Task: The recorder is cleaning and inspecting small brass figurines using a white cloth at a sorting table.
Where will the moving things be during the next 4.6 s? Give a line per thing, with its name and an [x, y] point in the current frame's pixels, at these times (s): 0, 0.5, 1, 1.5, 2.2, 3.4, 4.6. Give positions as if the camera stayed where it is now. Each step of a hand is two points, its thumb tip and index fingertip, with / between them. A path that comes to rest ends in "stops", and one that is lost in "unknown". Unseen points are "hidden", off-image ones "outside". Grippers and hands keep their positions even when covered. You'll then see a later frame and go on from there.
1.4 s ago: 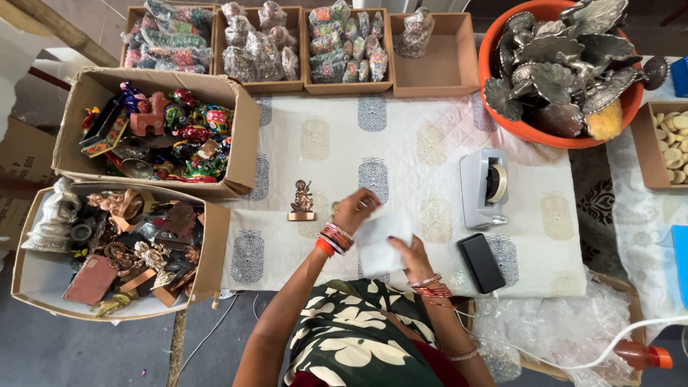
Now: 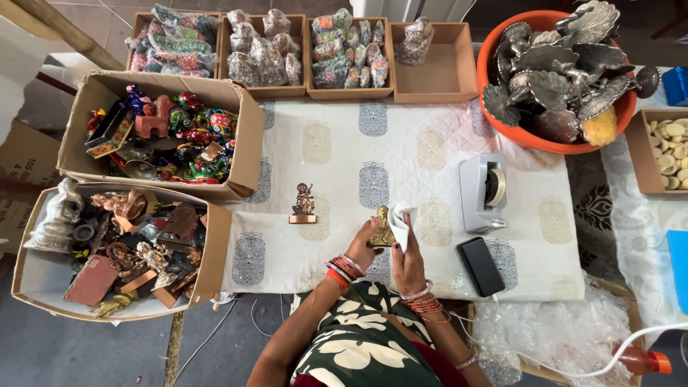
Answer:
small golden brass figurine: [382, 230] [385, 216] [385, 205] [386, 201] [393, 229] [392, 209] [390, 225]
white cloth: [400, 224] [396, 221] [396, 221] [397, 218] [402, 199] [401, 219] [399, 203]
left hand: [379, 224]/[382, 219] [381, 222]/[387, 208] [384, 216]/[380, 192] [382, 210]/[378, 185] [389, 213]/[403, 208] [382, 205]/[391, 191] [372, 213]/[383, 219]
right hand: [399, 243]/[408, 218] [391, 240]/[396, 214] [399, 236]/[406, 208] [399, 232]/[406, 205] [402, 214]/[402, 185] [397, 241]/[403, 210] [397, 219]/[393, 204]

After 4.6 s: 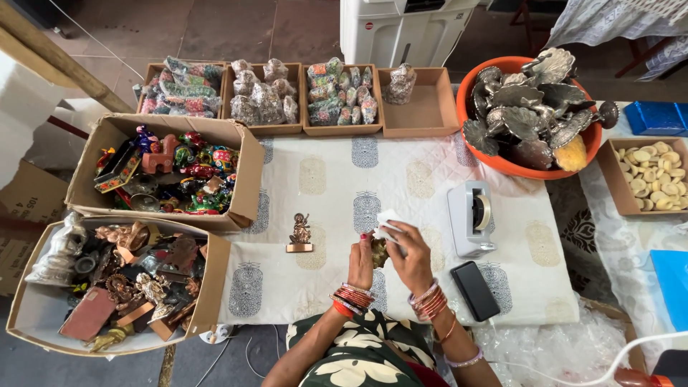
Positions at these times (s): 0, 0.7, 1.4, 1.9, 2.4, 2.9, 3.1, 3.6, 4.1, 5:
small golden brass figurine: [378, 250] [377, 229] [376, 251] [369, 241] [370, 234] [377, 252] [370, 252] [375, 259] [381, 255] [365, 233]
white cloth: [387, 227] [374, 242] [383, 230] [382, 258] [375, 248] [390, 230] [385, 240] [378, 232] [384, 227] [377, 258]
left hand: [362, 239]/[372, 245] [355, 236]/[369, 227] [361, 235]/[378, 232] [362, 234]/[371, 232] [363, 237]/[374, 236] [367, 240]/[379, 240] [361, 238]/[373, 240] [365, 239]/[376, 243] [367, 239]/[380, 243] [365, 239]/[364, 226]
right hand: [385, 243]/[381, 227] [381, 257]/[375, 255] [392, 242]/[383, 237] [386, 260]/[382, 250] [383, 253]/[377, 250] [400, 240]/[395, 235] [392, 251]/[383, 249] [386, 243]/[380, 241] [390, 239]/[382, 229] [378, 263]/[376, 250]

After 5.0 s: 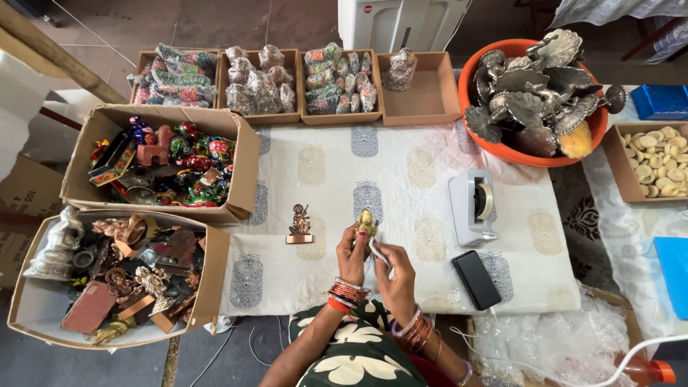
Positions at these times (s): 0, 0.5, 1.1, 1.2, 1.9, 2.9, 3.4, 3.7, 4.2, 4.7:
small golden brass figurine: [365, 227] [369, 228] [367, 225] [367, 230] [370, 234] [364, 240] [367, 242] [367, 239] [361, 229] [363, 230]
white cloth: [378, 253] [380, 250] [375, 243] [373, 258] [419, 250] [385, 249] [380, 239] [384, 247] [373, 256] [369, 252]
left hand: [366, 233]/[365, 219] [371, 233]/[373, 223] [364, 231]/[371, 222] [359, 229]/[368, 225] [353, 228]/[369, 227] [351, 227]/[364, 228] [358, 231]/[368, 236] [357, 228]/[368, 230] [338, 222]/[358, 216] [343, 226]/[367, 222]
right hand: [379, 258]/[377, 244] [385, 241]/[386, 235] [381, 249]/[382, 240] [379, 255]/[379, 247] [419, 248]/[426, 238] [387, 264]/[385, 263] [389, 254]/[384, 249] [389, 265]/[385, 259] [378, 266]/[373, 260] [374, 269]/[370, 263]

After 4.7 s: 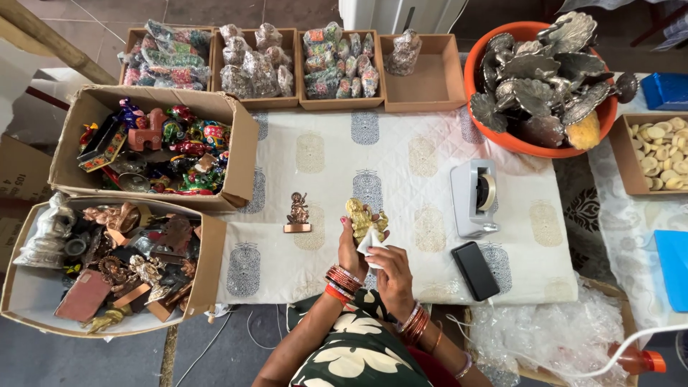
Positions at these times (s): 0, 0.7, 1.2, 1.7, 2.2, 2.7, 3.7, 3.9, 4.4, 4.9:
white cloth: [371, 244] [382, 236] [383, 248] [388, 241] [390, 243] [378, 223] [373, 233] [372, 247] [372, 240] [371, 257]
left hand: [344, 218]/[368, 214] [350, 219]/[374, 217] [348, 221]/[370, 217] [349, 221]/[365, 211] [349, 224]/[366, 211] [354, 227]/[365, 216] [355, 227]/[363, 228] [336, 220]/[365, 223] [351, 220]/[339, 219] [356, 227]/[348, 217]
right hand: [376, 261]/[372, 255] [389, 237]/[386, 228] [390, 239]/[386, 231] [398, 236]/[393, 230] [399, 239]/[393, 233] [382, 239]/[376, 229] [374, 243]/[372, 236] [377, 262]/[374, 257] [381, 257]/[374, 249] [381, 252]/[376, 243]

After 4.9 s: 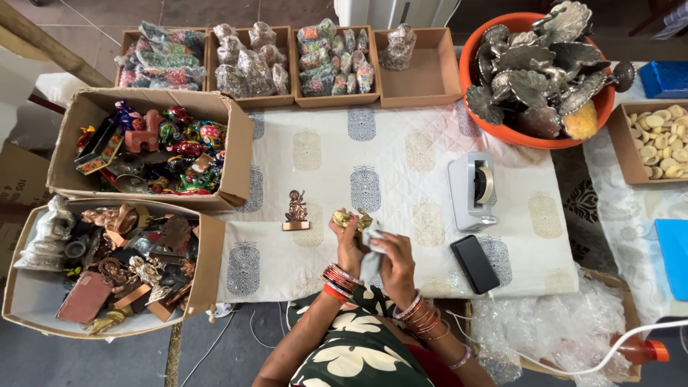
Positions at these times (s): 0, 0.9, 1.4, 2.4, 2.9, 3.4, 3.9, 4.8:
small golden brass figurine: [354, 221] [369, 233] [362, 229] [359, 234] [362, 237] [360, 234] [367, 237] [367, 229]
white cloth: [371, 252] [391, 249] [381, 240] [377, 248] [380, 247] [374, 235] [404, 248] [387, 240]
left hand: [356, 222]/[347, 212] [357, 221]/[360, 209] [345, 222]/[360, 214] [346, 219]/[356, 217] [353, 222]/[359, 216] [354, 220]/[361, 216] [356, 223]/[357, 221] [353, 218]/[352, 221]
right hand: [381, 246]/[375, 238] [397, 237]/[393, 230] [386, 245]/[381, 239] [385, 248]/[379, 241] [385, 243]/[382, 228] [383, 246]/[377, 228] [412, 236]/[408, 223] [389, 251]/[389, 237]

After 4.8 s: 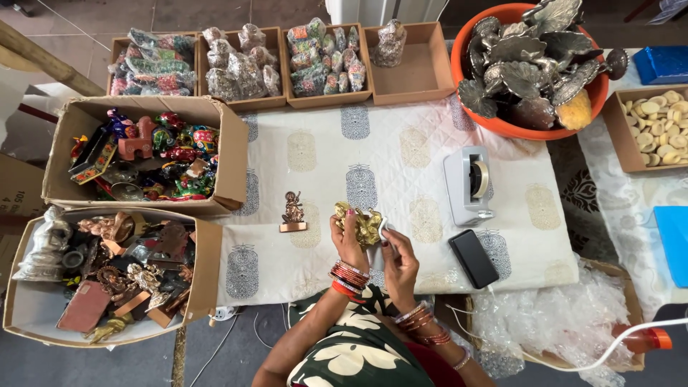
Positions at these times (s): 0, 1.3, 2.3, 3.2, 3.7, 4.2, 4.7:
white cloth: [382, 234] [376, 255] [368, 230] [366, 234] [379, 241] [379, 242] [378, 223]
left hand: [347, 214]/[346, 216] [350, 215]/[349, 215] [359, 217]/[373, 206] [352, 212]/[364, 203] [356, 213]/[369, 205] [360, 215]/[376, 209] [362, 217]/[377, 209]
right hand: [384, 245]/[384, 232] [384, 240]/[382, 229] [371, 248]/[366, 233] [367, 253]/[364, 247] [381, 252]/[380, 243] [379, 253]/[379, 245] [378, 233]/[378, 226]

